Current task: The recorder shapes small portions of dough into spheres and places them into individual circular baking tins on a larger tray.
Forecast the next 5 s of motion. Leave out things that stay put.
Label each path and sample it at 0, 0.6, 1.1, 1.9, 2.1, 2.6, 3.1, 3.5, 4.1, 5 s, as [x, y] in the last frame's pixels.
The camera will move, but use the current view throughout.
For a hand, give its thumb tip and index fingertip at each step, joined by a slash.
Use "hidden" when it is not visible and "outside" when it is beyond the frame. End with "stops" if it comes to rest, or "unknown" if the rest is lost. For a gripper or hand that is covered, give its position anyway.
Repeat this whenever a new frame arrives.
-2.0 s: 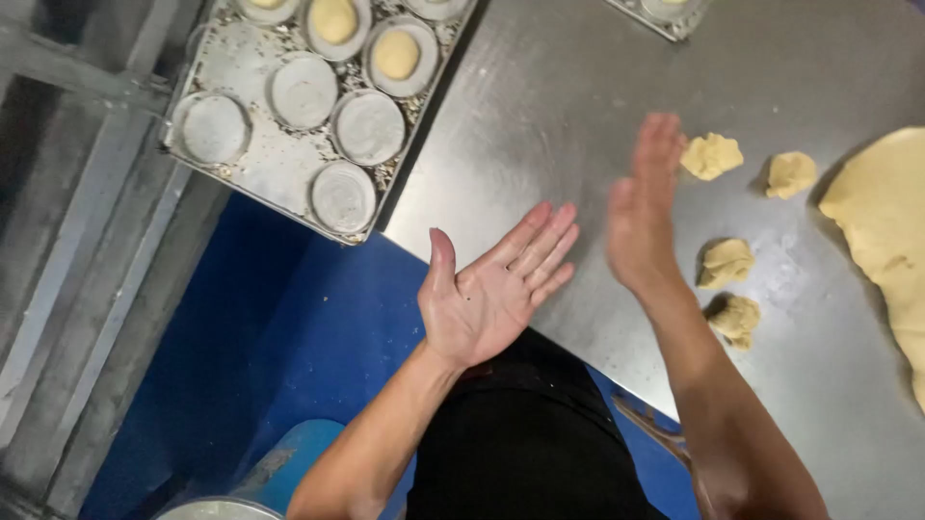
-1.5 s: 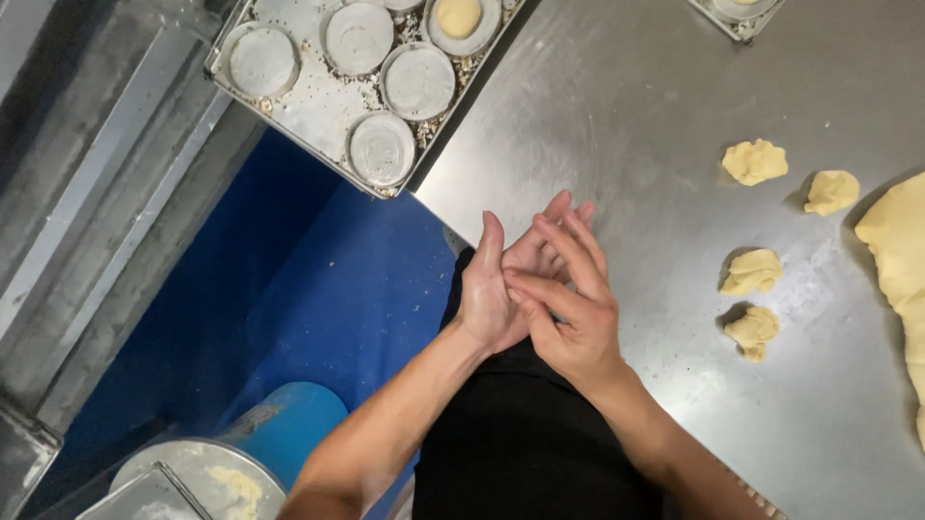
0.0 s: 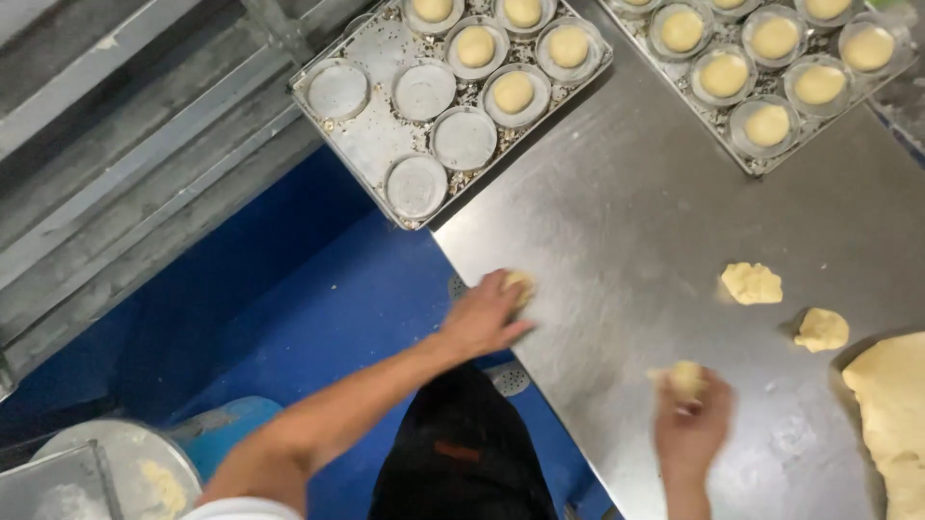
small yellow dough portion: [517, 287] [529, 257] hidden hidden hidden [531, 243] hidden hidden hidden [537, 251]
small yellow dough portion: [684, 383] [657, 326] [637, 285] [661, 292] [629, 339] [662, 311] [657, 283] [634, 274] [627, 321] [650, 302]
left hand: [529, 326]/[524, 286] [544, 269]/[543, 239] [592, 266]/[583, 239] [578, 245]/[573, 225] [532, 299]/[548, 285] [544, 252]/[534, 231] [582, 237]/[578, 221] [588, 244]/[584, 226] [551, 279]/[566, 261] [546, 259]/[538, 241]
right hand: [666, 380]/[697, 377] [646, 316]/[674, 307] [618, 270]/[643, 264] [641, 282]/[662, 279] [616, 335]/[629, 328] [658, 295]/[673, 288] [643, 272]/[655, 281] [625, 265]/[642, 261] [616, 311]/[628, 305] [645, 291]/[659, 291]

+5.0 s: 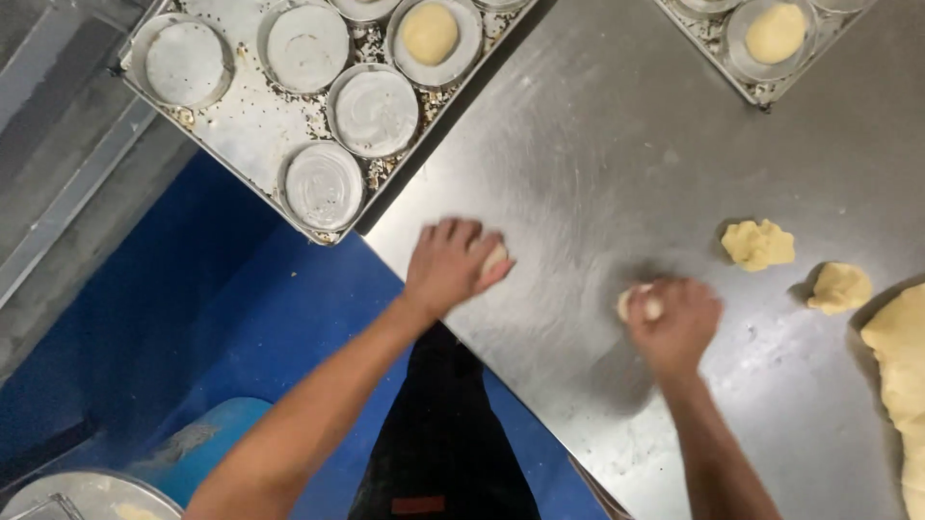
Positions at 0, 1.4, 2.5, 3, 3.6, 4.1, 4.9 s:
small yellow dough portion: [493, 260] hidden [491, 258] [488, 238] [482, 257] [474, 257] [543, 259]
small yellow dough portion: [639, 303] [656, 277] [639, 322] [655, 298] [637, 314] [663, 323] [647, 324]
left hand: [507, 265]/[495, 242] [548, 229]/[545, 209] [512, 272]/[512, 250] [504, 234]/[498, 213] [476, 301]/[451, 260] [491, 269]/[480, 238] [540, 273]/[551, 243]
right hand: [632, 288]/[649, 288] [644, 262]/[661, 258] [624, 313]/[638, 300] [633, 299]/[649, 285] [627, 341]/[673, 307] [638, 321]/[671, 304] [626, 317]/[666, 305]

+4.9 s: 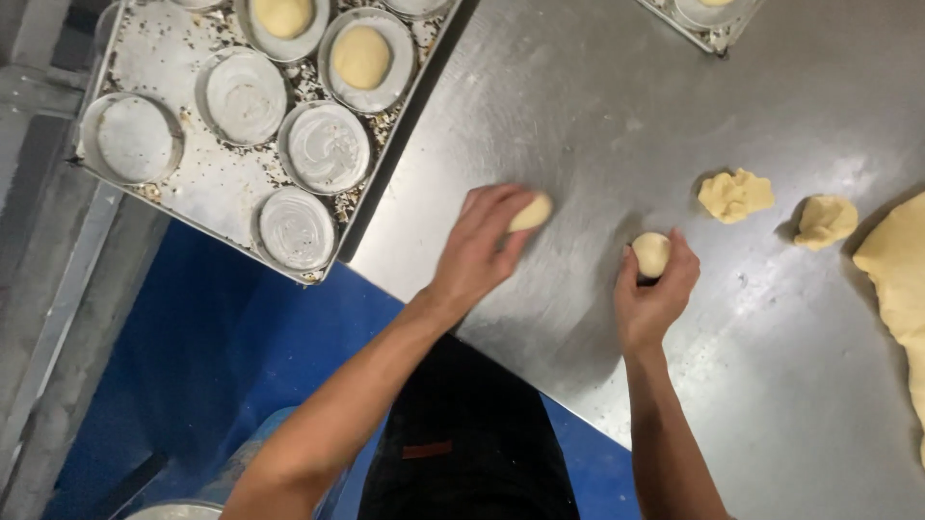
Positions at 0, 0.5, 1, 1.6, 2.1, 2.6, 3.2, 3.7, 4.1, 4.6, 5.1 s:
small yellow dough portion: [529, 212] [558, 186] [516, 228] [473, 271] [502, 216] [493, 227] [484, 240] hidden hidden hidden [509, 234]
small yellow dough portion: [650, 254] [645, 258] [617, 251] [619, 292] [643, 233] [604, 233] [638, 269] [639, 219] [633, 225] [600, 240] [643, 271]
left hand: [529, 227]/[534, 194] [558, 223]/[558, 170] [556, 233]/[538, 202] [497, 287]/[510, 267] [523, 211]/[511, 189] [554, 220]/[548, 194] [510, 257]/[502, 234] [536, 216]/[527, 194] [542, 215]/[530, 192] [571, 227]/[567, 200] [479, 263]/[432, 219]
right hand: [628, 252]/[667, 232] [626, 258]/[671, 239] [594, 229]/[618, 217] [614, 276]/[627, 272] [621, 231]/[631, 222] [596, 214]/[614, 207] [625, 261]/[640, 252] [625, 200]/[638, 196] [613, 216]/[627, 210] [586, 224]/[601, 207] [619, 276]/[667, 244]

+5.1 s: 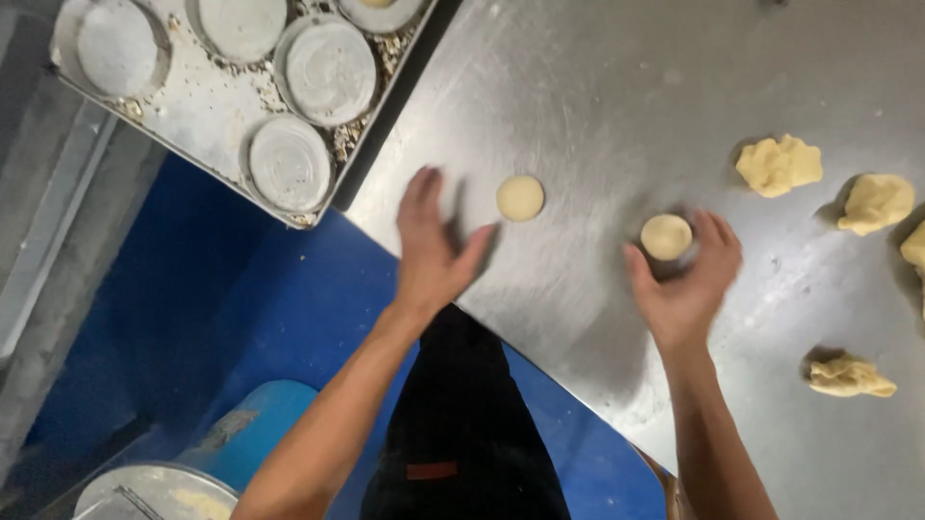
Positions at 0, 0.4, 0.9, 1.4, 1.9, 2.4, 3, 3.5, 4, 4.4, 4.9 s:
small yellow dough portion: [520, 198] [521, 213] [476, 215] [258, 13] [250, 37] [211, 17] [248, 17] [222, 20] [235, 4] [242, 15] [260, 20]
small yellow dough portion: [666, 235] [666, 235] [666, 235] [666, 235] [641, 234] [268, 74] [310, 85] [293, 66] [296, 65] [296, 65] [318, 73]
left hand: [486, 228]/[440, 175] [536, 241]/[531, 187] [452, 193]/[488, 182] [275, 9]/outside [267, 50]/[250, 5] [144, 155]/[100, 121] [269, 47]/outside [324, 104]/[308, 55] [243, 25]/outside [282, 65]/[253, 1] [296, 81]/[258, 9]
right hand: [631, 253]/[685, 221] [686, 283]/[725, 261] [688, 279]/[695, 268] [704, 276]/[714, 269] [620, 235]/[646, 208] [322, 128]/[284, 39] [337, 110]/[311, 68] [482, 127]/[485, 109] [499, 144]/[498, 132] [493, 115]/[488, 110] [306, 161]/[318, 81]

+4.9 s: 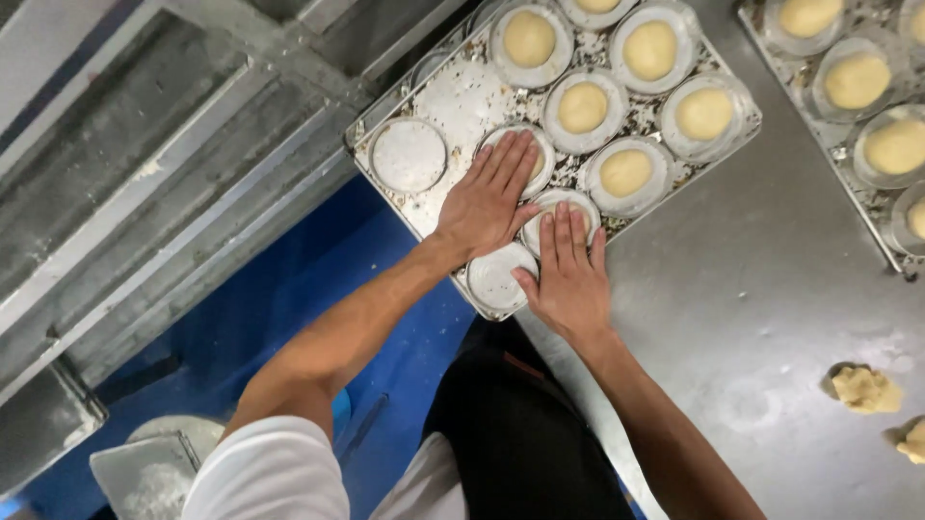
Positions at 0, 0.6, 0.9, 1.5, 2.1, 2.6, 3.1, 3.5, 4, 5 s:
small yellow dough portion: [526, 159] [520, 158] [526, 151] [541, 183] stops
small yellow dough portion: [567, 224] [553, 227] [562, 221] [580, 246] [591, 255] stops
small yellow dough portion: [866, 389] [866, 389] [866, 389] [866, 389] [860, 408] [694, 377] [646, 360] [662, 337] [660, 329] [657, 312]
small yellow dough portion: [912, 441] [912, 441] [912, 441] [912, 441] [912, 441] [909, 444] [751, 416] [762, 406] [756, 354] [760, 400]
left hand: [537, 213]/[529, 151] [518, 194]/[506, 134] [540, 211]/[530, 151] [584, 291]/[586, 240] outside [693, 423]/[712, 384] [659, 381]/[670, 340] [673, 346]/[684, 314] [730, 334]/[745, 313] [681, 329]/[682, 307]
right hand: [516, 271]/[550, 217] [549, 262]/[584, 204] [512, 269]/[544, 211] [837, 380]/[855, 366] [875, 413]/[897, 414] [893, 444]/outside [739, 403]/[769, 407] [757, 387]/[777, 386] [744, 344]/[763, 345] [755, 388]/[767, 391]

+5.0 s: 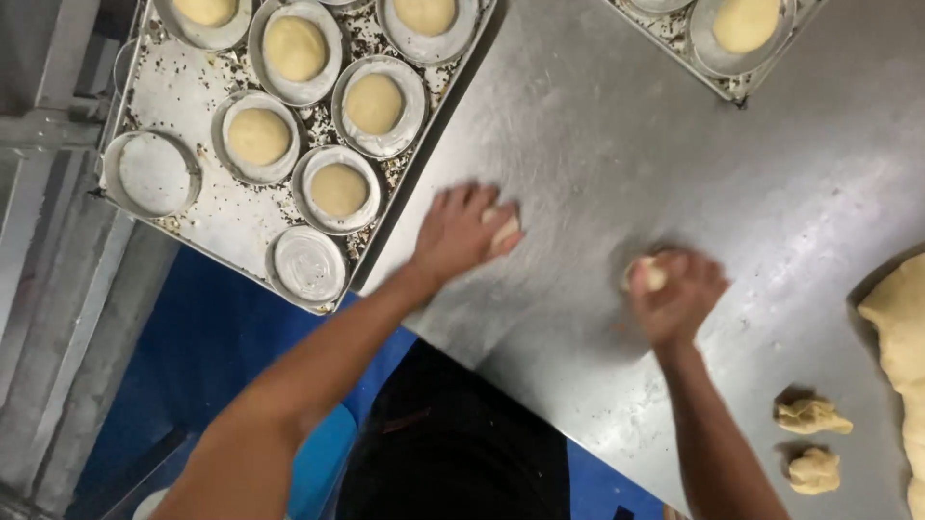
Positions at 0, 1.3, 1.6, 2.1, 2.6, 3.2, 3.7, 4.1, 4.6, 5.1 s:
small yellow dough portion: [502, 225] hidden [530, 240] hidden hidden [528, 194] [521, 240] [521, 240] [521, 240] [415, 207]
small yellow dough portion: [649, 274] [664, 236] [675, 285] [664, 225] [624, 251] [676, 258] [663, 274] [596, 298] [302, 301] hidden
left hand: [524, 234]/[520, 210] [576, 189]/[573, 162] [551, 229]/[555, 209] [594, 198]/[594, 171] [586, 240]/[592, 214] [548, 215]/[548, 198] [472, 325]/[448, 286] [460, 371]/[442, 338] [313, 381]/[291, 358] [363, 310]/[326, 270]
right hand: [638, 264]/[649, 262] [648, 216]/[668, 214] [647, 265]/[662, 260] [642, 206]/[660, 198] [621, 231]/[642, 216] [648, 250]/[666, 240] [646, 293]/[708, 252] [580, 301]/[589, 266] [328, 305]/[291, 279] [343, 275]/[331, 229]

